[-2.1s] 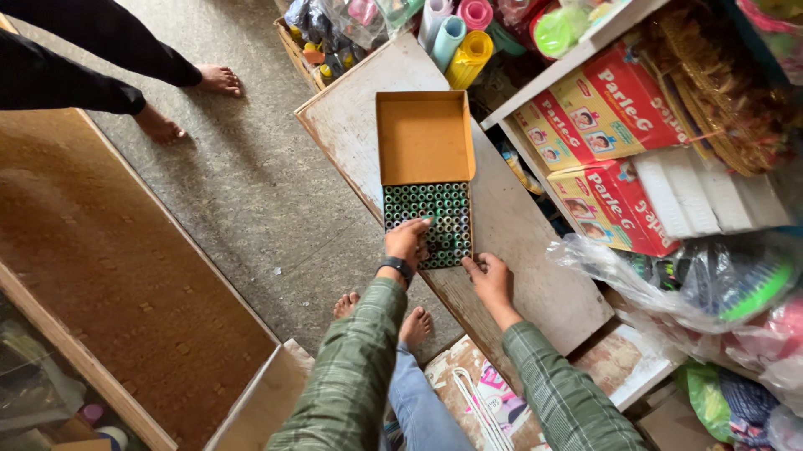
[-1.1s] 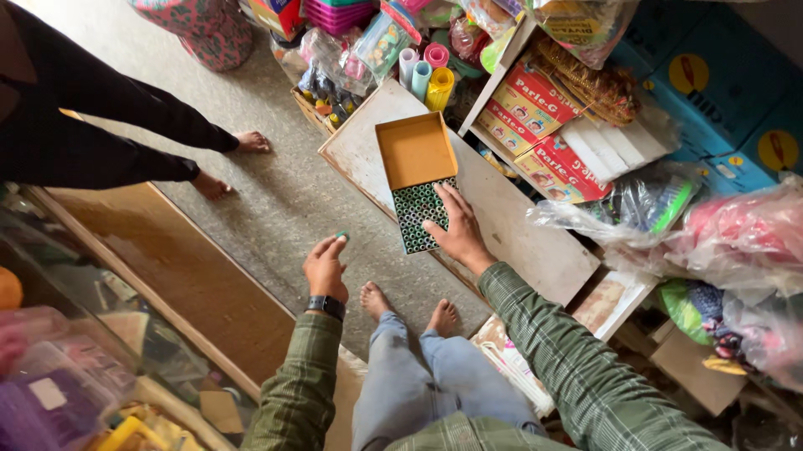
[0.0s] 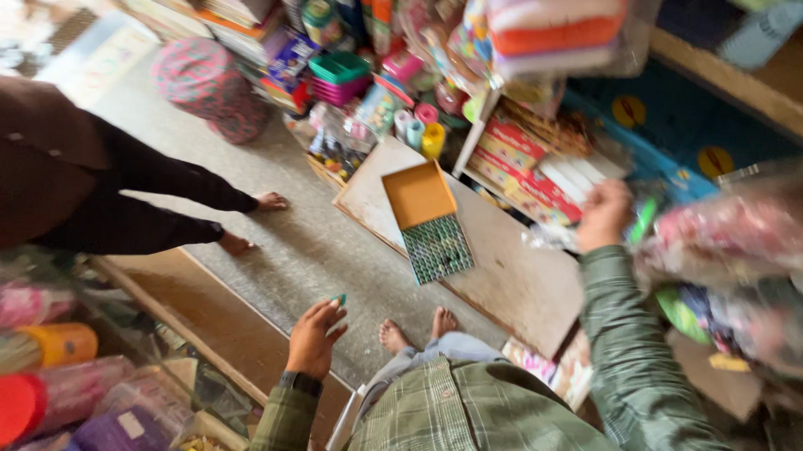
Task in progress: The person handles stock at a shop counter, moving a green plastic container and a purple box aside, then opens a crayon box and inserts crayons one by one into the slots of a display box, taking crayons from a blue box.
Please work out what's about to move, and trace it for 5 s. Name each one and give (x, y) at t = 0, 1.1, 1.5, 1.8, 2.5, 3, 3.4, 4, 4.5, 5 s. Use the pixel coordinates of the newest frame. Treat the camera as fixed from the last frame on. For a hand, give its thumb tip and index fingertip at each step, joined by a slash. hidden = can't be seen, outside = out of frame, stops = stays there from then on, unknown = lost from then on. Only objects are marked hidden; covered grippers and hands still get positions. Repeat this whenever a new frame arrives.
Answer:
blue cardboard box of dark green thread spools: hidden (651, 112) (647, 123) (633, 155) (469, 255) (473, 251) (436, 243) (424, 222) stops
small teal fabric swatch: (340, 299) (354, 298) (371, 297) (378, 298) (356, 325) (370, 322) (357, 331) (371, 316) (412, 299) (417, 310)
left hand: (334, 302)/(338, 295) (347, 308)/(349, 300) (366, 305)/(364, 301) (372, 307)/(372, 302) (351, 334)/(351, 327) (363, 332)/(364, 324) (351, 340)/(349, 333) (364, 324)/(366, 319) (409, 302)/(412, 300) (414, 314)/(418, 314)
right hand: (599, 182)/(602, 177) (662, 124)/(667, 140) (697, 120)/(677, 123) (691, 199)/(664, 183) (506, 262)/(503, 263) (506, 258)/(504, 257) (461, 242)/(458, 243) (517, 194)/(505, 200) (470, 279)/(467, 280) (442, 272)/(440, 259)

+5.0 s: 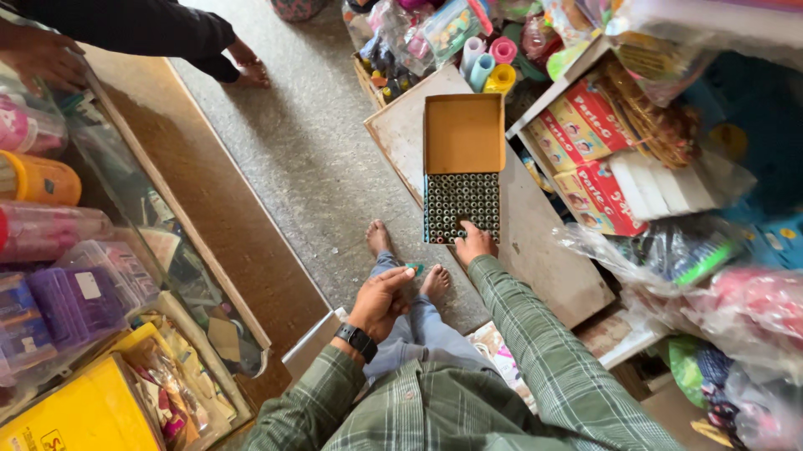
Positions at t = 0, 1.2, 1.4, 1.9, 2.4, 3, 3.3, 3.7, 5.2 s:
small teal fabric swatch: (414, 268) (439, 245) (437, 238) (442, 226) (441, 210) (402, 149) (345, 92) (290, 66) (189, 80)
teal thread spool: hidden (470, 269) (453, 248) (463, 233) (465, 208) (409, 139) (350, 82) (288, 56) (185, 11)
left hand: (409, 272)/(414, 272) (429, 245)/(430, 247) (427, 240)/(431, 240) (429, 226)/(442, 224) (427, 212)/(437, 209) (387, 153)/(399, 148) (331, 98)/(344, 93) (281, 67)/(288, 67) (179, 90)/(188, 84)
right hand: (456, 236)/(460, 221) (475, 280)/(472, 253) (464, 266)/(467, 231) (480, 246)/(466, 221) (480, 233)/(480, 210) (421, 154)/(412, 141) (356, 91)/(358, 71) (290, 64)/(290, 51) (188, 24)/(189, 28)

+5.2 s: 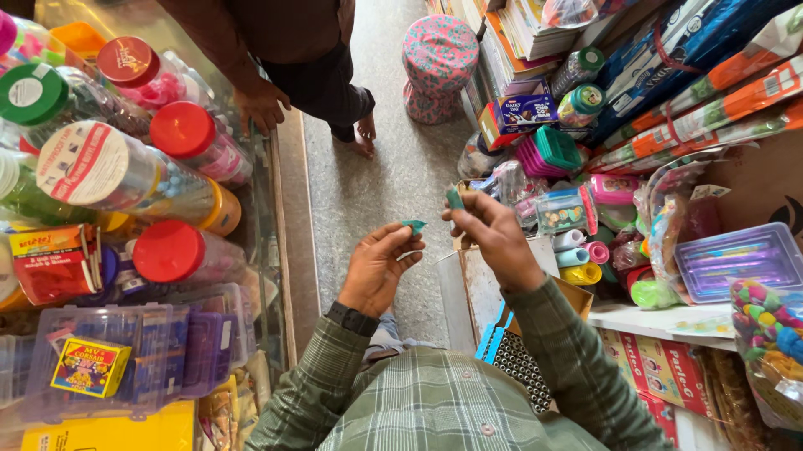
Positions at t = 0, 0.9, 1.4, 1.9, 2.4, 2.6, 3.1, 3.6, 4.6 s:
small teal fabric swatch: (413, 227) (450, 220) (423, 196) (427, 201) (418, 178) (403, 100) (359, 39) (352, 46) hidden
teal thread spool: (455, 200) (465, 207) (436, 183) (436, 189) (427, 168) (411, 86) (365, 33) (361, 45) hidden
left hand: (402, 231)/(408, 228) (432, 228)/(436, 231) (417, 211)/(420, 210) (417, 211)/(413, 212) (403, 203)/(402, 207) (389, 205)/(391, 210) (370, 217)/(375, 223) (378, 222)/(383, 226) (616, 434)/(613, 436)
right hand: (456, 213)/(447, 207) (463, 213)/(460, 203) (436, 194)/(436, 181) (446, 200)/(432, 193) (436, 176)/(429, 173) (416, 99)/(413, 100) (368, 33)/(367, 37) (348, 51)/(351, 51) outside/(631, 444)

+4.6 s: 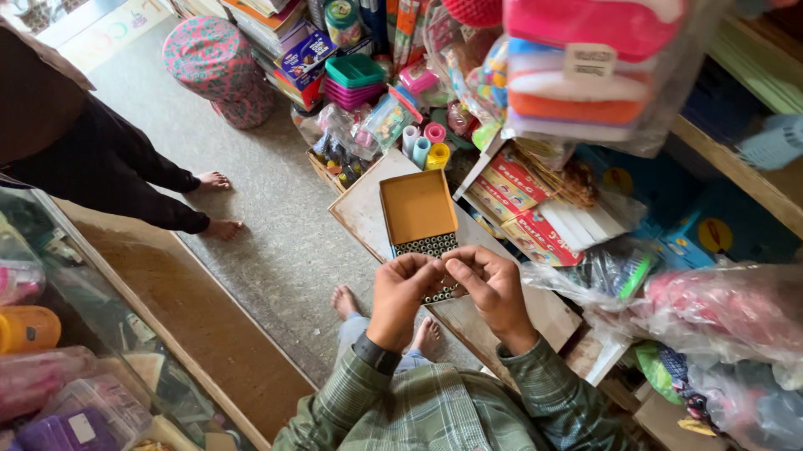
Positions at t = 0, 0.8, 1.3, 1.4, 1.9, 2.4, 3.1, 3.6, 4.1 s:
blue cardboard box of navy thread spools: hidden hidden hidden hidden hidden (625, 211) (451, 267) (423, 273) (428, 270)
left hand: (435, 262)/(438, 266) (472, 296)/(475, 296) (361, 326)/(365, 324) (346, 335)/(350, 333) (370, 315)/(375, 317) (370, 323)/(375, 325) (344, 353)/(349, 353) (346, 352)/(352, 352) (348, 347)/(354, 346)
right hand: (454, 264)/(446, 260) (497, 292)/(489, 292) (605, 125)/(602, 130) (593, 117)/(592, 123) (646, 102)/(628, 103) (663, 243)/(651, 217) (476, 266)/(469, 257) (449, 265)/(455, 265) (460, 253)/(468, 263)

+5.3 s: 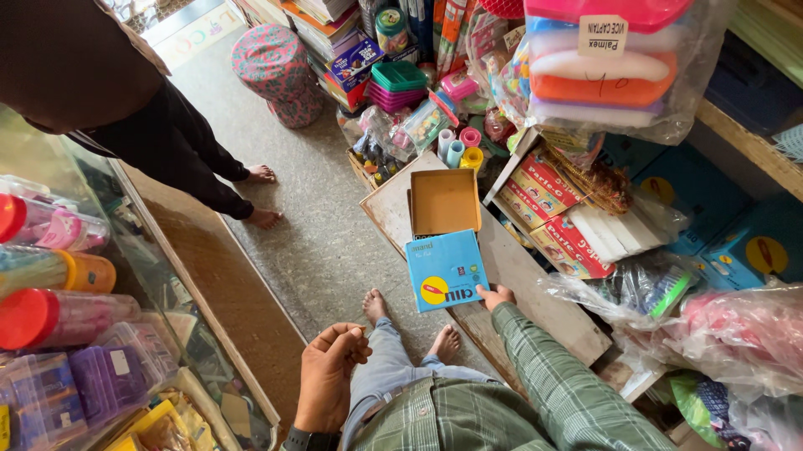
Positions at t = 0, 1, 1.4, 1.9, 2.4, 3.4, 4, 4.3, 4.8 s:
blue cardboard box of navy thread spools: (447, 269) (450, 249) stops
brown and gold packet: (596, 182) (596, 182) (596, 182) (596, 182) (596, 182) (596, 182) (591, 173) (590, 193) (596, 365)
left hand: (354, 332)/(360, 332) (371, 331)/(376, 331) (373, 332)/(379, 332) (375, 324)/(380, 326) (400, 317)/(406, 316) (400, 317)/(406, 318) (395, 318)/(399, 319) (394, 321)/(400, 322) (415, 322)/(420, 322)
right hand: (469, 276)/(473, 275) (510, 246)/(505, 251) (475, 275)/(471, 276) (480, 271)/(476, 268) (484, 278)/(483, 281) (669, 179)/(671, 194) (563, 189)/(602, 144) (567, 222)/(605, 198) (551, 354)/(597, 370)

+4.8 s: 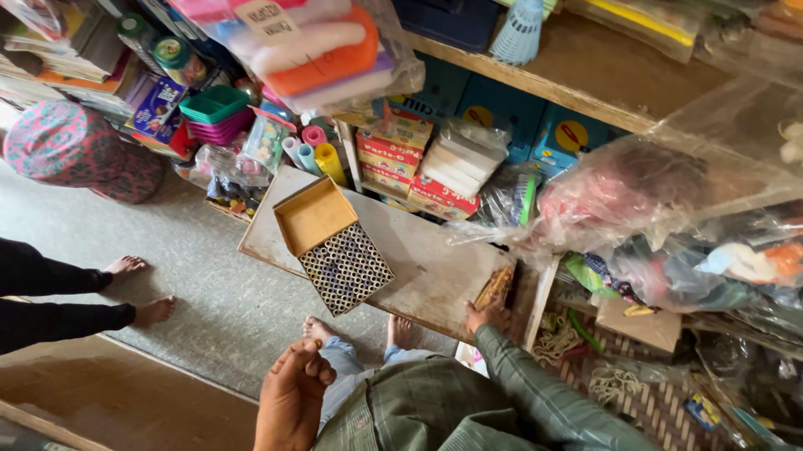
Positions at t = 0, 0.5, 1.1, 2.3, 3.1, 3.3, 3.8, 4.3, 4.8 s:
brown and gold packet: (494, 288) (473, 295) stops
white plastic packet with green label: (462, 159) (462, 157) (428, 256) (444, 257) stops
right hand: (462, 297)/(503, 289) (453, 190)/(482, 151) (437, 267)/(439, 229) (557, 106)/(547, 123) (514, 222)/(496, 205) (493, 219)/(478, 210) (494, 219)/(479, 209) (441, 212)/(463, 187) (442, 215)/(460, 214)

